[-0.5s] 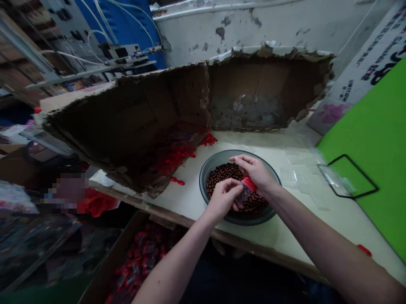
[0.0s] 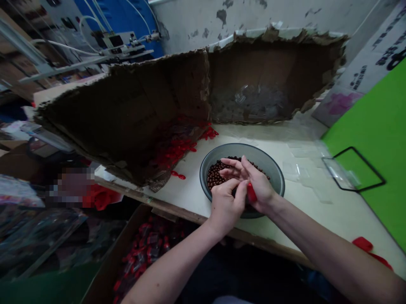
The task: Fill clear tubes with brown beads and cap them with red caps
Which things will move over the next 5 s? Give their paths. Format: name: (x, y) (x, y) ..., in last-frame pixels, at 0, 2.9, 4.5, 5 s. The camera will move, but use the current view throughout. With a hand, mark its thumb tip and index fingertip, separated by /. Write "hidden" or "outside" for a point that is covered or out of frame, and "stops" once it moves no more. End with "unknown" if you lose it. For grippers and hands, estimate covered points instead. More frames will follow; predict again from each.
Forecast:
bunch of red caps: (174, 152) (170, 145) (237, 166) (237, 166)
red cap: (181, 177) (181, 177) (182, 177) (215, 149)
left hand: (245, 182)/(245, 194) (172, 148)/(171, 141) (181, 176)/(182, 176) (215, 150)/(215, 153)
right hand: (242, 156)/(223, 161) (174, 148)/(165, 136) unknown

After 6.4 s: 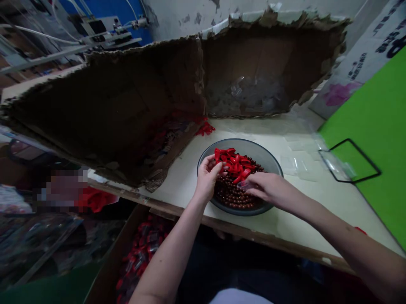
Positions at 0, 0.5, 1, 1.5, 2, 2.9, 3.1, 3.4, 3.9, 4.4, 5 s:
clear plastic tube: (246, 184) (240, 182) (233, 180) (230, 172) (230, 173) (230, 172) (229, 174) (227, 173) (222, 171) (223, 172) (245, 191)
red cap: hidden hidden hidden hidden hidden (249, 144) (252, 146) (229, 161) (221, 161) (223, 161) (255, 189)
left hand: (223, 162)/(218, 156) (221, 161)/(217, 157) (216, 160)/(218, 156) (225, 167)/(232, 166) (229, 169)/(231, 169) (233, 171)/(232, 170) (234, 172)/(233, 169) (228, 169)/(229, 168) (222, 164)/(225, 167) (223, 163)/(225, 170) (250, 173)/(242, 194)
right hand: (248, 188)/(247, 187) (235, 188)/(233, 191) (233, 185)/(228, 179) (233, 176)/(233, 167) (236, 160)/(235, 158) (248, 143)/(246, 144) (240, 150)/(247, 149) (234, 161)/(231, 155) (230, 168)/(221, 157) (231, 164)/(221, 159) (245, 143)/(218, 155)

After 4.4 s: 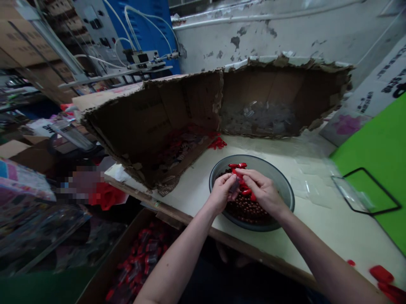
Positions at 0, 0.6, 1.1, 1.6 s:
clear plastic tube: (237, 183) (258, 203) (218, 209) hidden
red cap: (238, 173) (268, 202) (227, 206) hidden
left hand: (238, 175)/(238, 182) (263, 186)/(255, 206) (222, 197)/(214, 214) unknown
right hand: (245, 176)/(236, 171) (260, 159)/(235, 167) (295, 157)/(275, 158) (289, 183)/(295, 178)

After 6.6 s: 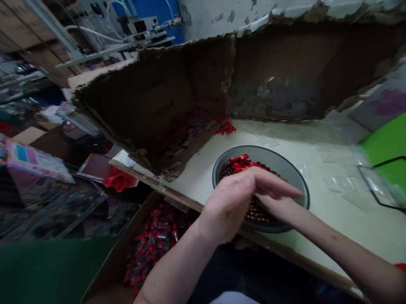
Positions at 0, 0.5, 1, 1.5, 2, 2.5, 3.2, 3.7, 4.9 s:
clear plastic tube: hidden hidden hidden (250, 190) (257, 182) (259, 181) (261, 176) (260, 179) (255, 184)
red cap: hidden hidden hidden hidden hidden hidden (273, 172) (286, 163) (262, 176)

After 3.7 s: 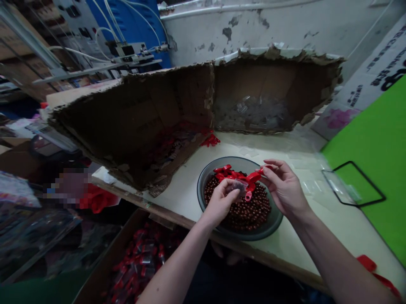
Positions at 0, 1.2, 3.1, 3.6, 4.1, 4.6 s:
red cap: (258, 173) (240, 186) hidden hidden hidden hidden
left hand: (243, 190)/(240, 186) (239, 187)/(241, 190) (133, 248)/(129, 250) (200, 193)/(200, 183) (241, 223)/(244, 217) (232, 221)/(238, 212)
right hand: (264, 169)/(268, 162) (251, 193)/(239, 185) (276, 197)/(274, 187) (278, 206)/(270, 196) (287, 215)/(278, 204) (272, 212)/(264, 204)

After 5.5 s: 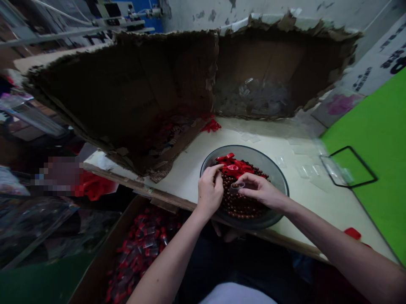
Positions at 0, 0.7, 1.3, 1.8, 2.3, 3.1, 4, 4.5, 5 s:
clear plastic tube: (239, 186) (246, 180) (251, 179) (251, 179) (247, 182) (244, 180) (262, 194) (259, 197) hidden
red cap: hidden hidden hidden (257, 177) (260, 175) (249, 172) (273, 187) (269, 192) hidden
left hand: (219, 174)/(225, 167) (245, 186)/(247, 173) (252, 188)/(251, 172) (252, 191)/(252, 173) (253, 181)/(247, 179) (252, 178)/(252, 180) (269, 176)/(261, 195) (257, 178)/(252, 197) (138, 229)/(134, 230)
right hand: (238, 193)/(238, 187) (254, 185)/(248, 173) (250, 184)/(245, 183) (255, 183)/(253, 178) (263, 184)/(254, 165) (255, 184)/(247, 164) (261, 150)/(234, 152) (297, 146)/(266, 146) (281, 182)/(280, 179)

